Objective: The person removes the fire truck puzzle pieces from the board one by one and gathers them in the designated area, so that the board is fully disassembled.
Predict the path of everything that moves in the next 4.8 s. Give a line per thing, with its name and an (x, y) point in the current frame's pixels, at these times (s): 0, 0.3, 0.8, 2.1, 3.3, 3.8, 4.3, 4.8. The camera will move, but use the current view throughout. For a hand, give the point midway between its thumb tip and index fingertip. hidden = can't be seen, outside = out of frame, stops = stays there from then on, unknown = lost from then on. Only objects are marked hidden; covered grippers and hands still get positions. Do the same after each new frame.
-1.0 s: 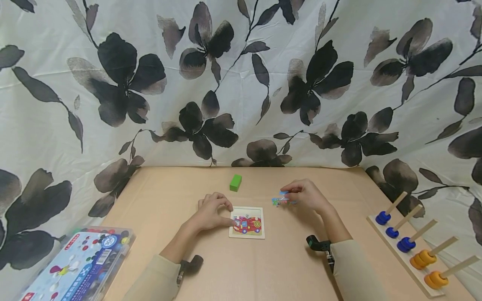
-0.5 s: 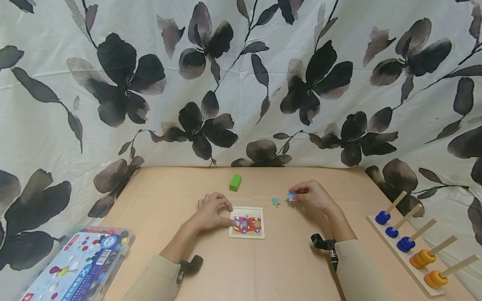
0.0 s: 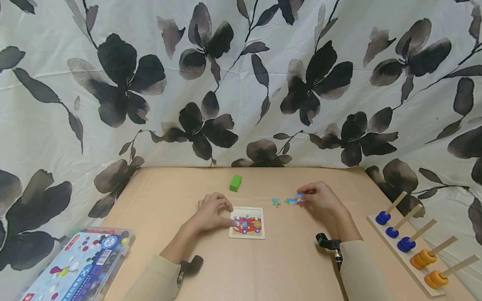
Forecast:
right hand: (299, 196) (301, 197) (303, 199) (305, 200) (303, 196) (295, 193) (282, 196) (269, 201)

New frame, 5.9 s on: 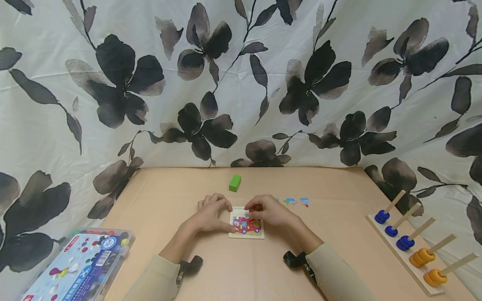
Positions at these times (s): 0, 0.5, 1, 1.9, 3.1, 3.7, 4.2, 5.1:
red and white truck cab puzzle piece: (236, 222) (236, 222) (236, 222) (237, 222) (238, 221) (240, 218) (245, 216) (260, 207)
right hand: (245, 214) (241, 218) (238, 223) (238, 222) (239, 220) (240, 217) (245, 214) (261, 205)

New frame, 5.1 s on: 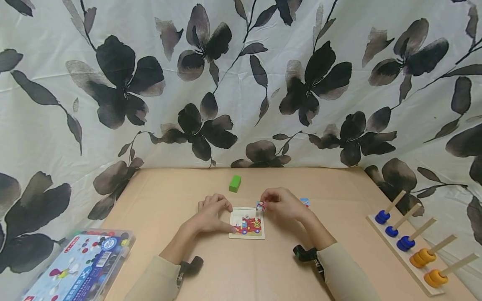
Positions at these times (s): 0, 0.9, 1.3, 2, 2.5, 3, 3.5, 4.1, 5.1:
red and white truck cab puzzle piece: (260, 207) (274, 205) (278, 212) (278, 215) stops
right hand: (261, 205) (276, 204) (281, 210) (281, 213) (280, 214) (280, 214) (280, 215) (279, 214) (271, 204)

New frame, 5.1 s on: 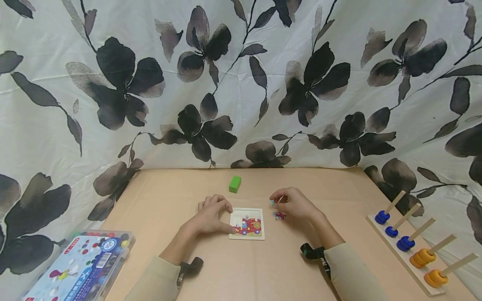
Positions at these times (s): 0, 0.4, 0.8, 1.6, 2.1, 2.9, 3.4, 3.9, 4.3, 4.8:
right hand: (271, 204) (263, 206) (256, 211) (249, 217) (246, 220) (244, 224) stops

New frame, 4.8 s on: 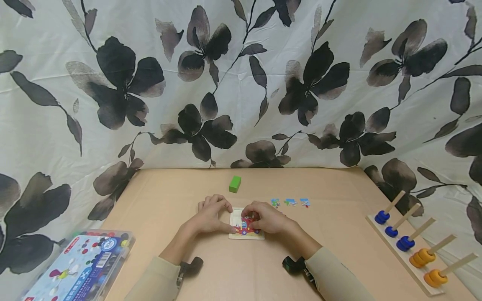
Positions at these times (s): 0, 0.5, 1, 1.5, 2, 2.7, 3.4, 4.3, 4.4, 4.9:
red puzzle piece with blue window: (246, 223) (247, 222) (248, 221) (252, 217) (266, 210) (281, 207) (290, 210) (293, 214) stops
right hand: (243, 223) (244, 221) (245, 219) (251, 214) (264, 207) (281, 204) (290, 208) (293, 212) stops

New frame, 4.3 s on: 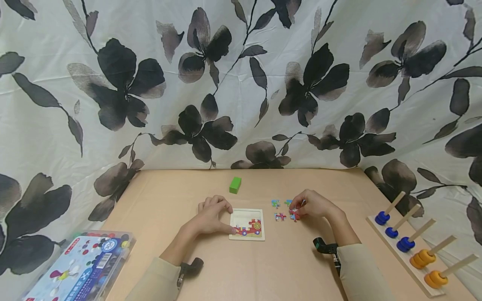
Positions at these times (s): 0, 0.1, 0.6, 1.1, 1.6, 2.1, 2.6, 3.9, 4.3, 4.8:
right hand: (294, 213) (293, 213) (293, 214) (293, 214) (293, 214) (293, 214) (293, 211) (275, 204) (268, 208) (261, 214)

